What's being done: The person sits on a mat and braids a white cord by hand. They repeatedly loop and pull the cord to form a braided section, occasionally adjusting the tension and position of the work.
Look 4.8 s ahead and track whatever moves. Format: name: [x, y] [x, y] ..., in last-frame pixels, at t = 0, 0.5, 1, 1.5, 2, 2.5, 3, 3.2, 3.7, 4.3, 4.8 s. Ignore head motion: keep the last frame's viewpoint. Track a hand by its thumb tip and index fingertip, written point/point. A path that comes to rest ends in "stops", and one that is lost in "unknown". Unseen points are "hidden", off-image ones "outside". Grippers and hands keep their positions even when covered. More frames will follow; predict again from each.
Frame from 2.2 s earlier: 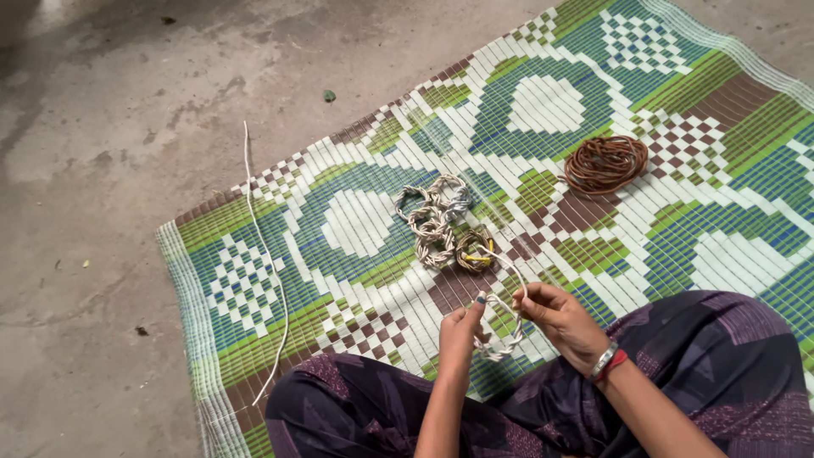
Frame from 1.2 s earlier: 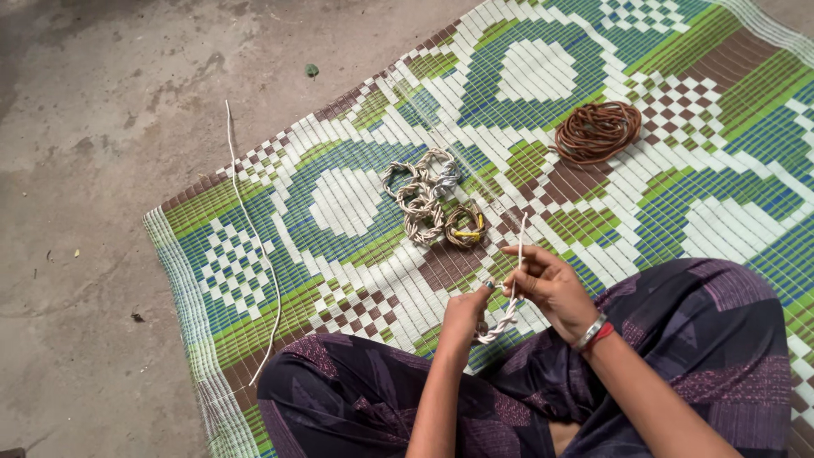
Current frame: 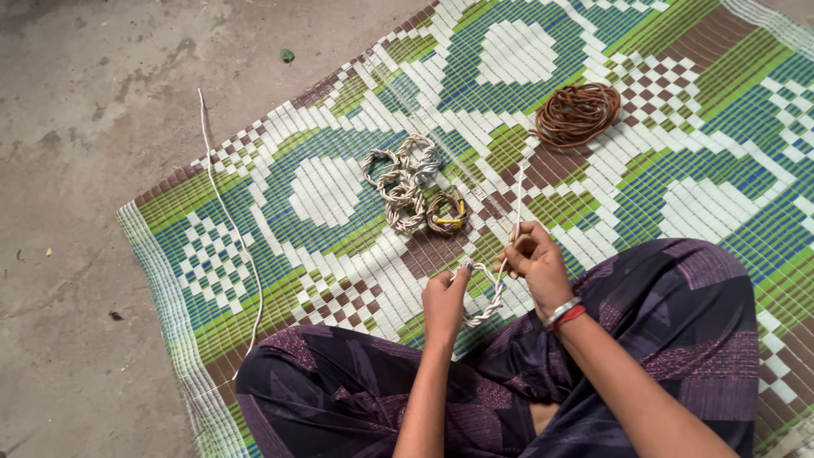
white braided cord loop with a loose tail: [488, 290] [491, 289] [494, 292] [493, 292] [483, 286] [489, 272] stops
left hand: [464, 266]/[463, 293] [466, 267]/[464, 296] [472, 271]/[469, 298] [468, 271]/[461, 298] [458, 266]/[456, 293] [476, 270]/[478, 292] [469, 265]/[468, 273] [488, 278]/[471, 272] [488, 272]/[472, 295] [484, 278]/[474, 297] [485, 280]/[474, 298]
right hand: [506, 245]/[510, 240] [511, 239]/[509, 227] [510, 240]/[511, 235] [519, 234]/[513, 227] [500, 249]/[499, 243] [511, 241]/[511, 234] [507, 244]/[500, 236] [512, 237]/[507, 231] [506, 242]/[504, 251] [511, 242]/[508, 253] [496, 257]/[504, 247]

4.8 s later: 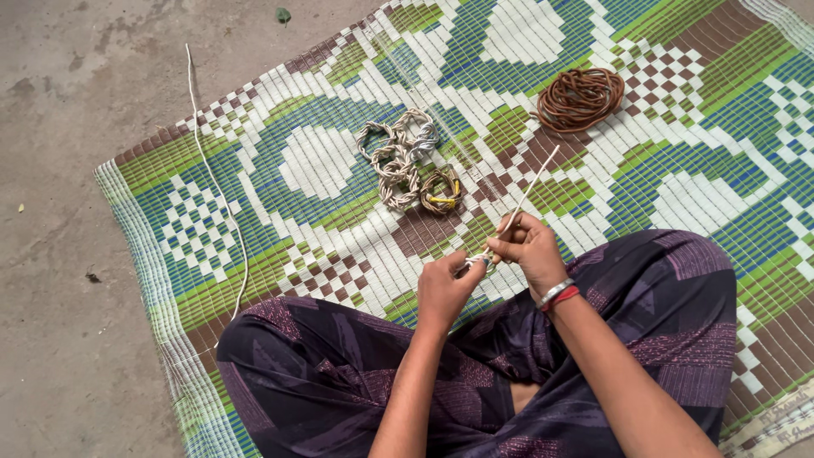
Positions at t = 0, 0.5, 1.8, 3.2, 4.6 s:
left hand: [479, 262]/[465, 279] [479, 263]/[470, 280] [488, 264]/[469, 280] [491, 292]/[469, 244] [493, 273]/[465, 247]
right hand: [490, 240]/[499, 230] [493, 229]/[497, 226] [498, 234]/[506, 233] [497, 234]/[508, 220] [513, 224]/[515, 218]

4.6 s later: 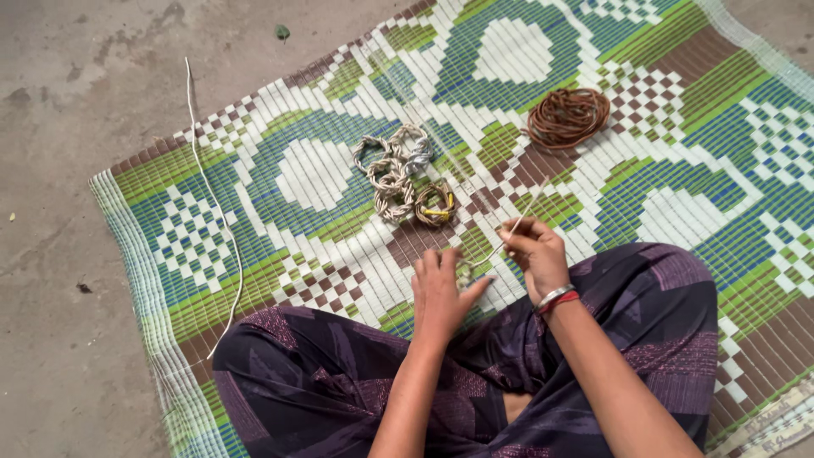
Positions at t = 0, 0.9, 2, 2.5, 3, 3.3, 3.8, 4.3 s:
white braided cord loop with a loose tail: [476, 262] [406, 218] [475, 236] [481, 236] [471, 235] [474, 230] [464, 235] [472, 250]
left hand: [487, 281]/[459, 255] [397, 221]/[396, 226] [455, 232]/[461, 216] [460, 227]/[464, 214] [445, 223]/[445, 218] [436, 222]/[441, 213] [428, 231]/[430, 223] [446, 224]/[456, 227]
right hand: [506, 234]/[508, 227] [452, 241]/[439, 238] [467, 225]/[467, 222] [464, 218]/[461, 212] [452, 226]/[449, 208] [459, 214]/[459, 226] [437, 220]/[437, 208] [463, 207]/[469, 196]

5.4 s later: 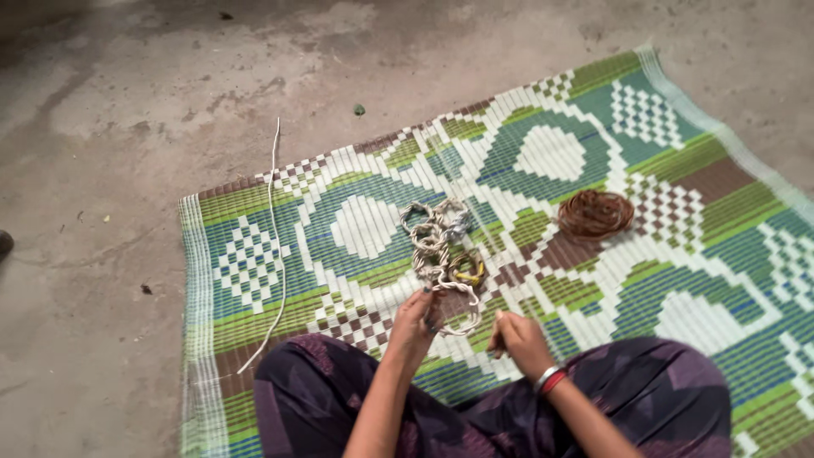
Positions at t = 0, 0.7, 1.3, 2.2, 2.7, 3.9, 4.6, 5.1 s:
white braided cord loop with a loose tail: [454, 309] [465, 316] [501, 319] [510, 309] [514, 313] [511, 311] [495, 291] [511, 288]
left hand: [428, 291]/[441, 297] [466, 301]/[469, 295] [494, 305]/[492, 297] [480, 284]/[475, 276] [478, 280]/[480, 273] [488, 305]/[480, 292] [494, 277]/[497, 270] [500, 278]/[506, 276]
right hand: [500, 313]/[492, 335] [479, 315]/[468, 326] [511, 295]/[497, 313] [543, 290]/[527, 293] [537, 296]/[510, 274] [524, 294]/[515, 291] [506, 301]/[498, 291] [509, 302]/[513, 274]

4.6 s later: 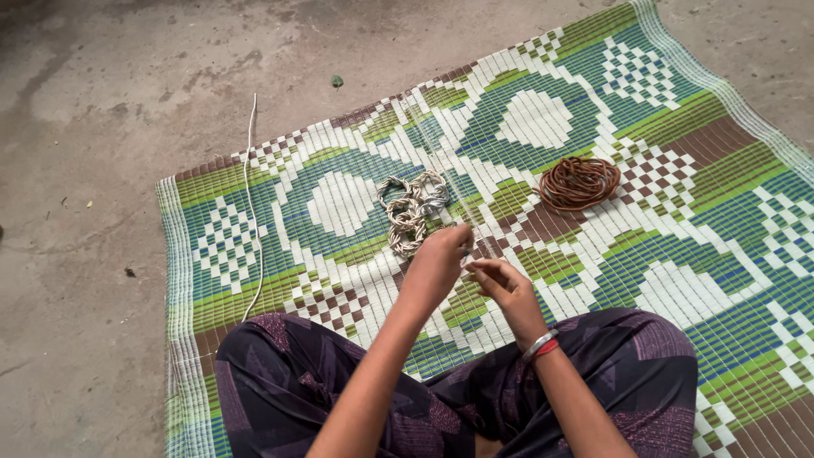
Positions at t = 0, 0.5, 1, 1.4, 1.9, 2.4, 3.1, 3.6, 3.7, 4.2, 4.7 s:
white braided cord loop with a loose tail: [466, 265] [481, 261] [483, 276] [483, 285] [487, 280] [485, 284] [486, 280] [484, 293] stops
left hand: [462, 251]/[464, 244] [469, 252]/[474, 249] [472, 267]/[470, 264] [454, 265]/[460, 261] [481, 277]/[481, 270] [481, 271]/[475, 262] [477, 265]/[474, 259] [487, 266]/[480, 257] [489, 275]/[482, 265] [475, 270]/[480, 261] [470, 247]/[474, 253]
right hand: [477, 275]/[472, 265] [478, 276]/[487, 247] [477, 284]/[477, 261] [476, 282]/[476, 264] [494, 270]/[486, 260] [491, 270]/[491, 263] [487, 275]/[485, 263] [491, 281]/[486, 282] [491, 280]/[490, 286] [484, 288]/[484, 288] [489, 290]/[485, 287]

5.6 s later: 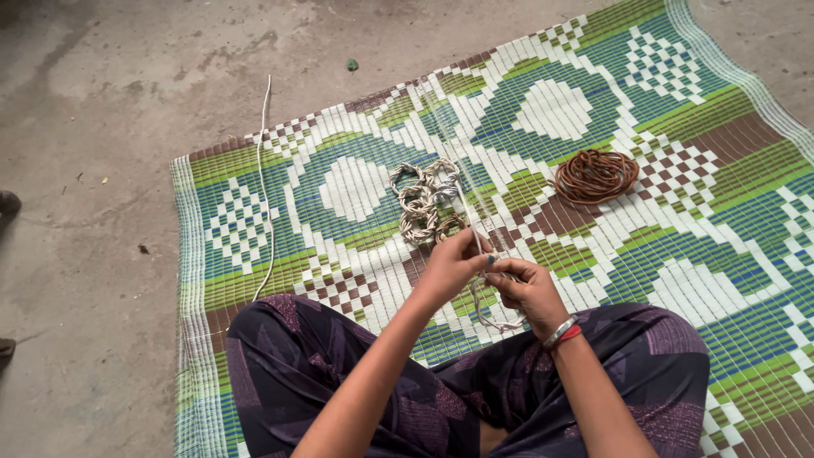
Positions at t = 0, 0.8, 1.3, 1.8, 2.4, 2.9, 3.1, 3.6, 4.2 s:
white braided cord loop with a loose tail: [491, 288] [482, 292] [469, 281] [471, 293] [461, 299] [458, 304] [455, 305] [453, 298] [456, 311]
left hand: [490, 257]/[486, 251] [479, 243]/[479, 246] [417, 230]/[421, 219] [430, 242]/[431, 237] [427, 242]/[430, 232] [426, 238]/[426, 235] [421, 232]/[422, 231] [412, 227]/[414, 224] [410, 247]/[409, 246]
right hand: [493, 276]/[487, 272] [479, 283]/[476, 281] [483, 275]/[477, 260] [480, 278]/[472, 281] [468, 285]/[466, 298] [458, 290]/[457, 305] [461, 291]/[457, 302] [459, 283]/[458, 287] [461, 292]/[463, 293]

